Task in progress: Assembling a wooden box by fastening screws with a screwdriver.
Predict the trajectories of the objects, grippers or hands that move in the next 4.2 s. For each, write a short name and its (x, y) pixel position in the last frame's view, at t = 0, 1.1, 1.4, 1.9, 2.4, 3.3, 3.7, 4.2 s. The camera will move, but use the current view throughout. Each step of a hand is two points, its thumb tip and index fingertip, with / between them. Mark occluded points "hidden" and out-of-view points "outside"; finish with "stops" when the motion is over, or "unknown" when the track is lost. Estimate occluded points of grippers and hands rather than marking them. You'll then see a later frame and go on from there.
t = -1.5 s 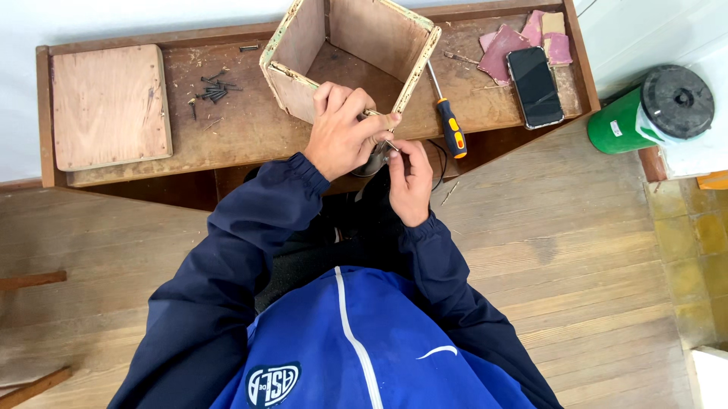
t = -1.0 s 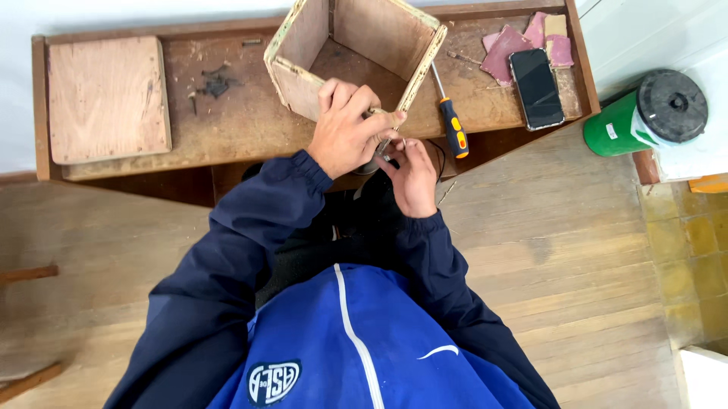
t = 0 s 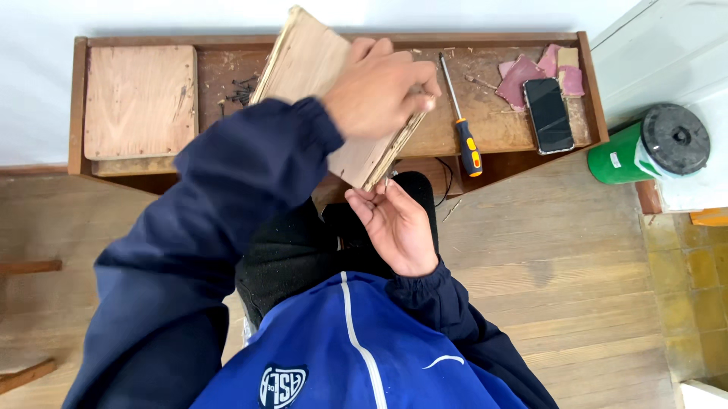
open plywood box: (339, 100) (353, 81) (348, 81) (344, 86) (346, 90) (342, 81) (342, 76) (345, 74)
left hand: (437, 96)/(431, 98) (372, 148)/(356, 137) (388, 141)/(362, 119) (388, 151)/(360, 123) (359, 155)/(361, 134) (393, 138)/(349, 121) (399, 135)/(343, 100) (392, 135)/(369, 95)
right hand: (390, 183)/(380, 192) (464, 87)/(448, 91) (458, 81)/(443, 88) (452, 81)/(436, 89) (451, 85)/(435, 91) (446, 78)/(430, 86) (450, 75)/(432, 81) (448, 72)/(432, 82)

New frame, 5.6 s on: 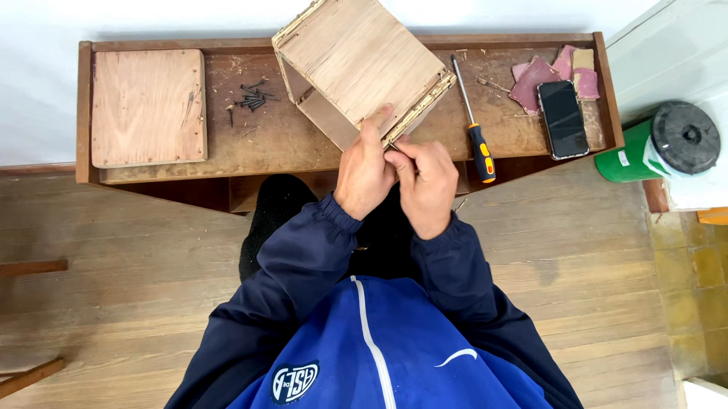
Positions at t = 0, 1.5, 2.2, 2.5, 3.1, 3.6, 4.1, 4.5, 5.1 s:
open plywood box: (361, 72) (364, 70) (364, 68) (359, 70) (351, 70) (404, 77) (411, 68) (417, 64) (426, 70)
left hand: (406, 140)/(389, 112) (405, 140)/(393, 110) (411, 134)/(394, 108) (415, 133)/(393, 108) (407, 137)/(389, 110) (455, 145)/(443, 110) (461, 137)/(449, 104) (465, 137)/(454, 103) (468, 136)/(454, 108)
right hand: (388, 150)/(396, 145) (390, 142)/(417, 138) (464, 139)/(461, 151) (394, 195)/(387, 206) (262, 137)/(249, 113) (288, 90)/(277, 64) (293, 62)/(293, 63) (312, 121)/(314, 122) (488, 148)/(486, 145)

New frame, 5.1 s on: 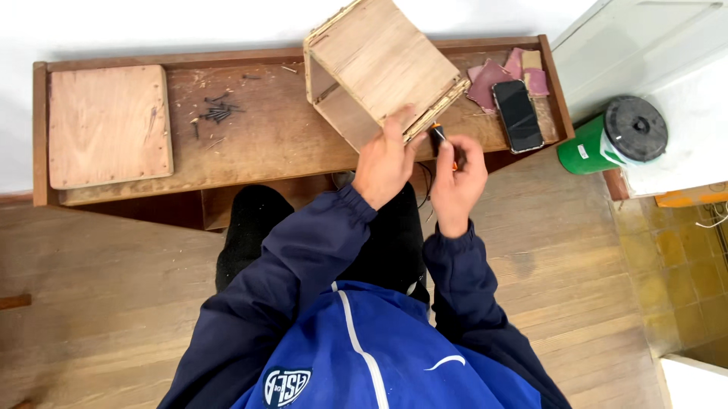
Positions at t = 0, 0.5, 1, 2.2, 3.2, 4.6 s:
gray and orange screwdriver: (438, 134) (438, 134) (438, 134) (438, 134) (438, 134) (526, 197)
right hand: (447, 144)/(446, 142) (437, 133)/(437, 129) (437, 131)/(435, 131) (437, 127)/(434, 142) (436, 134)/(436, 137) (537, 223)/(547, 213)

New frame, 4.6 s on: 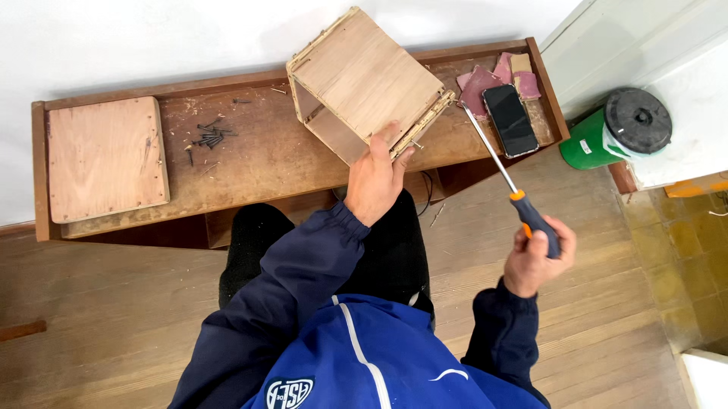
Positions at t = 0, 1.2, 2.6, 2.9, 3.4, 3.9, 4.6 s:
gray and orange screwdriver: (522, 203) (532, 216) (530, 214) (527, 215) (523, 220) (520, 218) (516, 219)
right hand: (535, 230)/(544, 219) (540, 241)/(574, 233) (580, 247)/(590, 235) (579, 248)/(584, 226) (574, 250)/(585, 228) (573, 253)/(585, 230) (568, 252)/(577, 233)

